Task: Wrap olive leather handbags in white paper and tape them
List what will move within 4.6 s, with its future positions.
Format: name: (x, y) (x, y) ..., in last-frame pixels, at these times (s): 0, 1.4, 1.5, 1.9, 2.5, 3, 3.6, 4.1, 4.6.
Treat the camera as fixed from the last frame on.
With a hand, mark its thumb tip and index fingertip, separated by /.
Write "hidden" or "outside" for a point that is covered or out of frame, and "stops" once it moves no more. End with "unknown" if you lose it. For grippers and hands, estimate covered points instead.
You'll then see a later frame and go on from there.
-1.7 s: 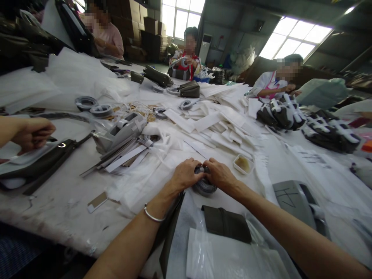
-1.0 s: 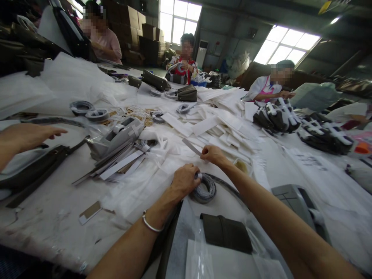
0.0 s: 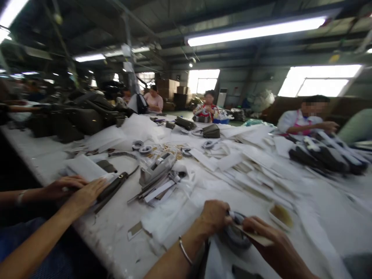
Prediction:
coiled bag strap: (237, 231) (230, 221) (232, 220) (229, 219) (236, 219) (241, 222) (241, 222) (242, 224) (237, 221)
white and brown cardboard strip: (253, 235) (242, 227) (244, 227) (240, 223) (234, 200) (241, 205) (242, 211) (243, 217) (236, 211)
left hand: (228, 218)/(226, 211) (224, 193)/(220, 211) (228, 195)/(223, 211) (230, 204)/(224, 205) (228, 196)/(229, 202) (240, 213)/(232, 203) (246, 224)/(236, 214) (241, 221)/(237, 215) (236, 213)/(232, 208)
right hand: (241, 230)/(242, 233) (237, 210)/(230, 209) (237, 211)/(230, 208) (235, 210)/(226, 206) (234, 205)/(235, 207) (241, 211)/(245, 212) (245, 213)/(241, 215) (244, 212)/(238, 214) (238, 211)/(234, 210)

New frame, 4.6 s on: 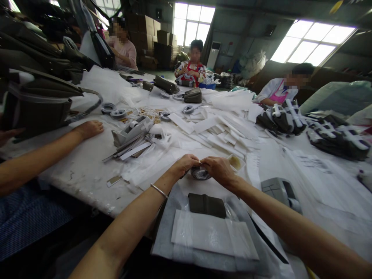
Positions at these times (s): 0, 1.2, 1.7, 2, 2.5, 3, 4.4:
piece of clear tape: hidden hidden (315, 227) (312, 249) (202, 166) (197, 161) hidden
right hand: (203, 165)/(200, 164) (321, 231)/(317, 233) (332, 244)/(326, 243) (323, 267)/(321, 270) (208, 165)/(208, 168) (196, 162)/(201, 157) (198, 167)/(194, 159)

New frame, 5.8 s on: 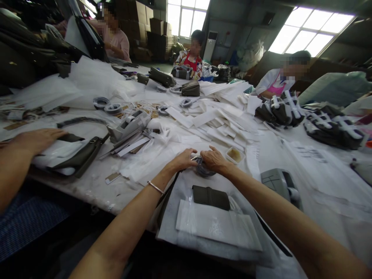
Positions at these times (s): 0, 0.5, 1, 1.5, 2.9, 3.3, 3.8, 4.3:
coiled bag strap: (205, 167) (209, 166) (214, 169) (224, 168) (225, 170) (218, 164) hidden hidden
rubber band: hidden hidden hidden hidden hidden (155, 104) (185, 150) (201, 164)
left hand: (196, 165)/(198, 155) (190, 166)/(193, 162) (190, 163)/(190, 160) (131, 146)/(135, 146) (154, 89)/(153, 90) (161, 97)/(158, 97) (187, 151)/(183, 154) (204, 176)/(203, 171)
right hand: (203, 160)/(202, 158) (209, 157)/(207, 158) (211, 160)/(204, 155) (207, 166)/(202, 159) (207, 164)/(202, 157) (206, 163)/(204, 153) (180, 157)/(180, 154) (206, 167)/(199, 167)

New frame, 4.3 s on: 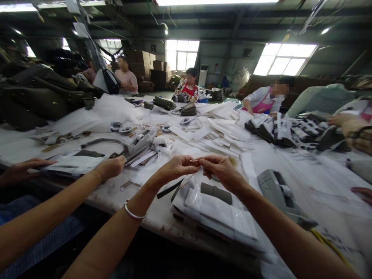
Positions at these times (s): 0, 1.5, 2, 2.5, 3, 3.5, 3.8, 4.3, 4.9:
white and brown cardboard strip: hidden (227, 181) (210, 183) (206, 179) (202, 175) (198, 169) (193, 165) (189, 165) (189, 163)
rubber band: (196, 160) (238, 165) hidden hidden hidden hidden hidden hidden hidden
left hand: (199, 168)/(200, 167) (196, 160)/(196, 163) (189, 169)/(194, 170) (191, 170)/(196, 170) (190, 168)/(190, 170) (189, 162)/(187, 165) (190, 162)/(189, 164) (190, 162)/(190, 163) (188, 160)/(188, 158)
right hand: (199, 160)/(196, 164) (241, 154)/(241, 159) (201, 179)/(199, 179) (193, 173)/(192, 172) (205, 180)/(197, 173) (199, 171)/(200, 170) (193, 163)/(195, 164) (186, 167)/(190, 166) (191, 165)/(195, 165)

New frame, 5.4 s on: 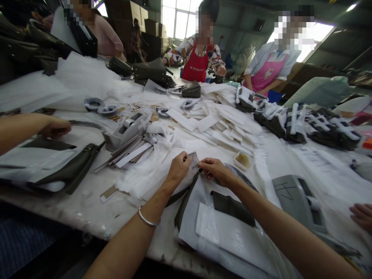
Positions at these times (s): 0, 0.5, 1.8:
left hand: (190, 158)/(187, 162) (198, 157)/(194, 160) (214, 191)/(199, 175)
right hand: (197, 165)/(200, 168) (199, 171)/(198, 171) outside/(261, 264)

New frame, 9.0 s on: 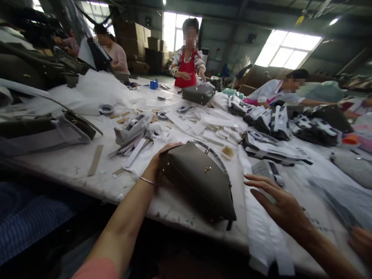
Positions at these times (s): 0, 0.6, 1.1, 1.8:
olive handbag with gold clasp: (198, 180) (200, 190) (205, 185) (208, 187)
left hand: (183, 140)/(184, 145) (185, 167)/(182, 157) (197, 196)/(205, 184) (200, 201)/(203, 194)
right hand: (252, 191)/(243, 185) (218, 216)/(205, 187) (221, 205)/(208, 183) (201, 201)/(201, 182)

